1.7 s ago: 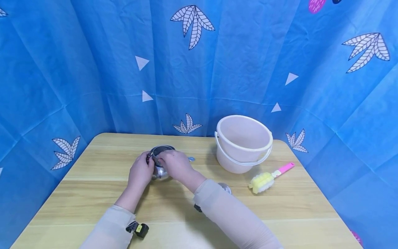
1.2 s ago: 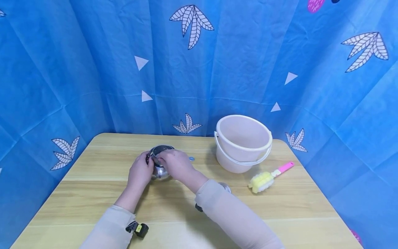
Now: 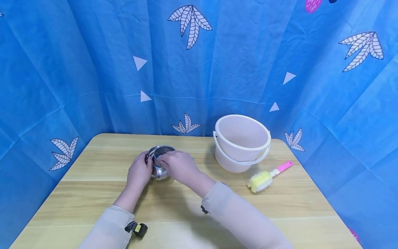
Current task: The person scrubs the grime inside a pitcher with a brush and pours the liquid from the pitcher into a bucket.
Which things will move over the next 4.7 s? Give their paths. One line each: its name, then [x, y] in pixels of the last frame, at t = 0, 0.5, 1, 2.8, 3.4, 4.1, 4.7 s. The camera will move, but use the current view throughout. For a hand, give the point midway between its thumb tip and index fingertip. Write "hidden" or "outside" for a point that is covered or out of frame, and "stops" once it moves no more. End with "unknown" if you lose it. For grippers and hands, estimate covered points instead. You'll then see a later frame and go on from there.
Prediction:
round metal tea strainer: [164, 154] [167, 157] [170, 160] [188, 171] [190, 176] [191, 182] [191, 185]
right hand: [157, 163] [161, 166] [164, 169] [186, 183] [188, 188] [188, 194] [188, 196]

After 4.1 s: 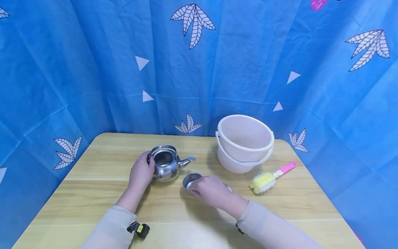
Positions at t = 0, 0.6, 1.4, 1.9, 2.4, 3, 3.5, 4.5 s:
round metal tea strainer: [193, 183] [193, 185] [196, 187] [197, 189] stops
right hand: [190, 194] [190, 196] [195, 200] [196, 202] [196, 203] [196, 203] [199, 199] [219, 183]

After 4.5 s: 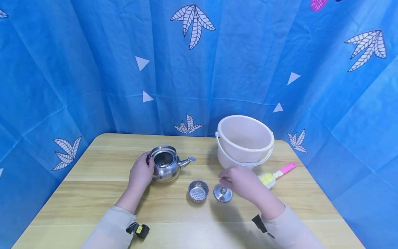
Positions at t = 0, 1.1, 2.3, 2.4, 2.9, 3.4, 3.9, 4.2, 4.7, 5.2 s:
right hand: [219, 184] [241, 171] [268, 166] [269, 166] [275, 165] [278, 166] [278, 171] stops

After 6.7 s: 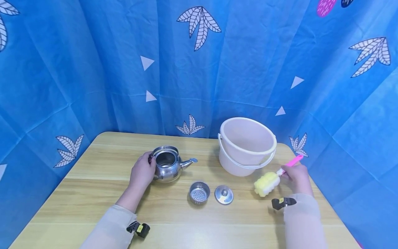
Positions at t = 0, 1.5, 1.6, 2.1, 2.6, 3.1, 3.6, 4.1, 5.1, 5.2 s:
yellow sponge brush with pink handle: [279, 174] [289, 159] [289, 157] [286, 152] [281, 149] [273, 146] [266, 141] [252, 139] [227, 137] [225, 137]
right hand: [281, 167] [291, 151] [291, 149] [287, 144] [281, 141] [272, 140] [265, 136] [251, 134] [224, 132] [222, 132]

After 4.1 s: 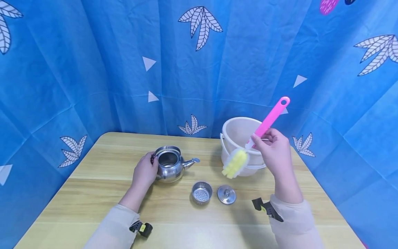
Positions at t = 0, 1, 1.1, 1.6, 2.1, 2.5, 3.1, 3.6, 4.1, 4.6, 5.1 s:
yellow sponge brush with pink handle: [254, 140] [229, 137] [227, 137] [216, 136] [203, 135] [198, 134] [191, 134] [185, 139] [182, 140] [180, 141] [179, 142]
right hand: [253, 134] [226, 133] [224, 132] [212, 132] [200, 131] [195, 130] [188, 130] [181, 135] [177, 137] [175, 140] [173, 141]

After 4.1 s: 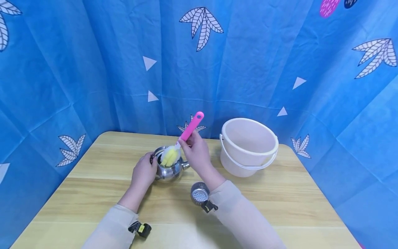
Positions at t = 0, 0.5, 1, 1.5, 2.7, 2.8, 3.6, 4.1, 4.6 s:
yellow sponge brush with pink handle: [182, 140] [180, 141] [179, 142] [176, 143] [175, 143] [174, 143] [174, 144] [174, 145] [172, 146]
right hand: [177, 137] [175, 140] [173, 141] [172, 143] [169, 143] [169, 143] [169, 145] [168, 147] [167, 147]

